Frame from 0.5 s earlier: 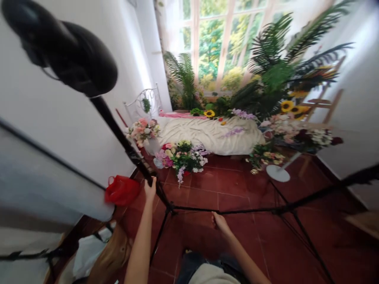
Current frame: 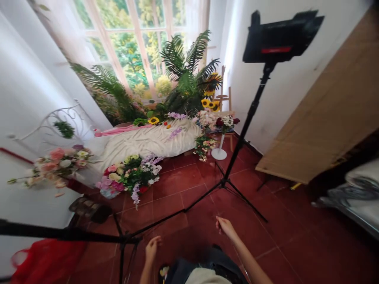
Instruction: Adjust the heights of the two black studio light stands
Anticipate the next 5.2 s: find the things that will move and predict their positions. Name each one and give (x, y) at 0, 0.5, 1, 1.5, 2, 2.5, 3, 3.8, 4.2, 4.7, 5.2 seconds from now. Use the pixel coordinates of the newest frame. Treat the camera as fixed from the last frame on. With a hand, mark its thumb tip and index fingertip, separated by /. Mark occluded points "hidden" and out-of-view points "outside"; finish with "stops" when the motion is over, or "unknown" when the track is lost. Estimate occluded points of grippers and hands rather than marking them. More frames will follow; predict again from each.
black light stand with ZHEYU lamp: (253, 109) (253, 109) (253, 109) (253, 107) (252, 108) (251, 108) (252, 108) (255, 102) (250, 116) (248, 124) (247, 124)
left hand: (159, 236)/(159, 239) (227, 199)/(226, 201) (238, 144)/(236, 144) (251, 128)/(248, 129) (249, 126)/(248, 129) (248, 127)/(247, 130) (249, 127)/(247, 130) (251, 129)/(247, 131) (249, 134)/(246, 133) stops
right hand: (215, 216)/(217, 226) (260, 215)/(262, 221) (253, 154)/(255, 156) (249, 136)/(251, 137) (248, 136)/(251, 137) (252, 137)/(250, 140) (252, 139)/(251, 138) (252, 98)/(255, 96) (246, 115)/(249, 114) (244, 122)/(248, 121) (243, 125)/(246, 123)

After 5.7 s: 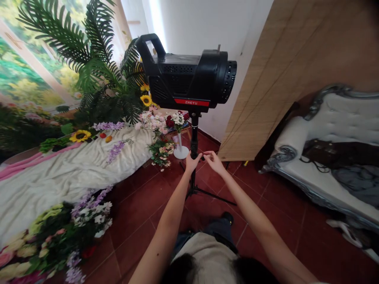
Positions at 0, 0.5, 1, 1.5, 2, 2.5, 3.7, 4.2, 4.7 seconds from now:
right hand: (205, 156)/(205, 154) (202, 165)/(204, 162) (202, 160)/(202, 164) (204, 160)/(204, 157) (203, 155)/(204, 161) (202, 156)/(204, 160) (223, 246)/(224, 253) unknown

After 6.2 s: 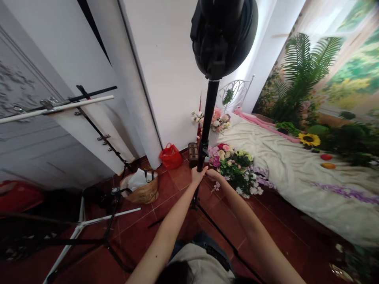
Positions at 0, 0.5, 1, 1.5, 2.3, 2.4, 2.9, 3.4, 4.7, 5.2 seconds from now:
black light stand with round reflector lamp: (205, 140) (203, 137) (203, 139) (203, 140) (203, 139) (203, 138) (203, 138) (204, 139) (203, 153) (202, 158)
left hand: (207, 167)/(205, 172) (205, 167)/(204, 171) (206, 168)/(204, 171) (205, 168)/(204, 172) (205, 167)/(204, 171) (205, 167)/(204, 171) (205, 167)/(203, 171) (205, 167)/(203, 172) (204, 180)/(201, 174) unknown

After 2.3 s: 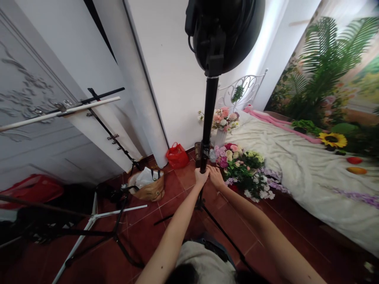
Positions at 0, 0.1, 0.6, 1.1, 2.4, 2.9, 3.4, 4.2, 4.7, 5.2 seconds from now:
black light stand with round reflector lamp: (206, 140) (206, 138) (206, 139) (206, 140) (205, 155) (203, 160) stops
left hand: (209, 169)/(207, 173) (209, 169)/(207, 173) (209, 169)/(206, 173) (208, 169)/(206, 174) (207, 182)/(204, 175) unknown
right hand: (208, 173)/(205, 167) (208, 173)/(206, 168) (206, 174)/(206, 170) (211, 204)/(216, 187) (197, 166)/(202, 164) (198, 172)/(202, 167) (200, 176)/(203, 169) (212, 175)/(211, 170) (211, 174)/(209, 173) (210, 170)/(210, 174)

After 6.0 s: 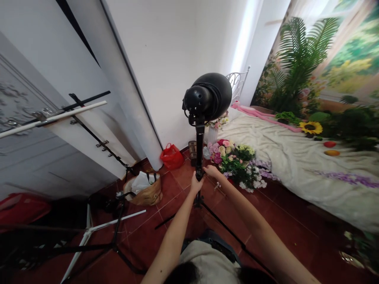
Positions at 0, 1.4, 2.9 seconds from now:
left hand: (204, 177)/(201, 173) (202, 178)/(199, 172) outside
right hand: (202, 166)/(203, 168) (211, 195)/(208, 206) unknown

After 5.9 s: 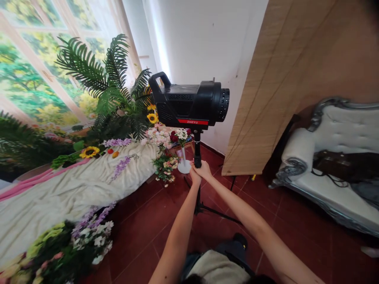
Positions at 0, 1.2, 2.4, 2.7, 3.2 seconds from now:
black light stand with ZHEYU lamp: (198, 158) (197, 136) stops
right hand: (191, 163)/(192, 165) (187, 138)/(191, 147) (210, 175)/(208, 175) (208, 172)/(207, 176) (208, 173)/(212, 175)

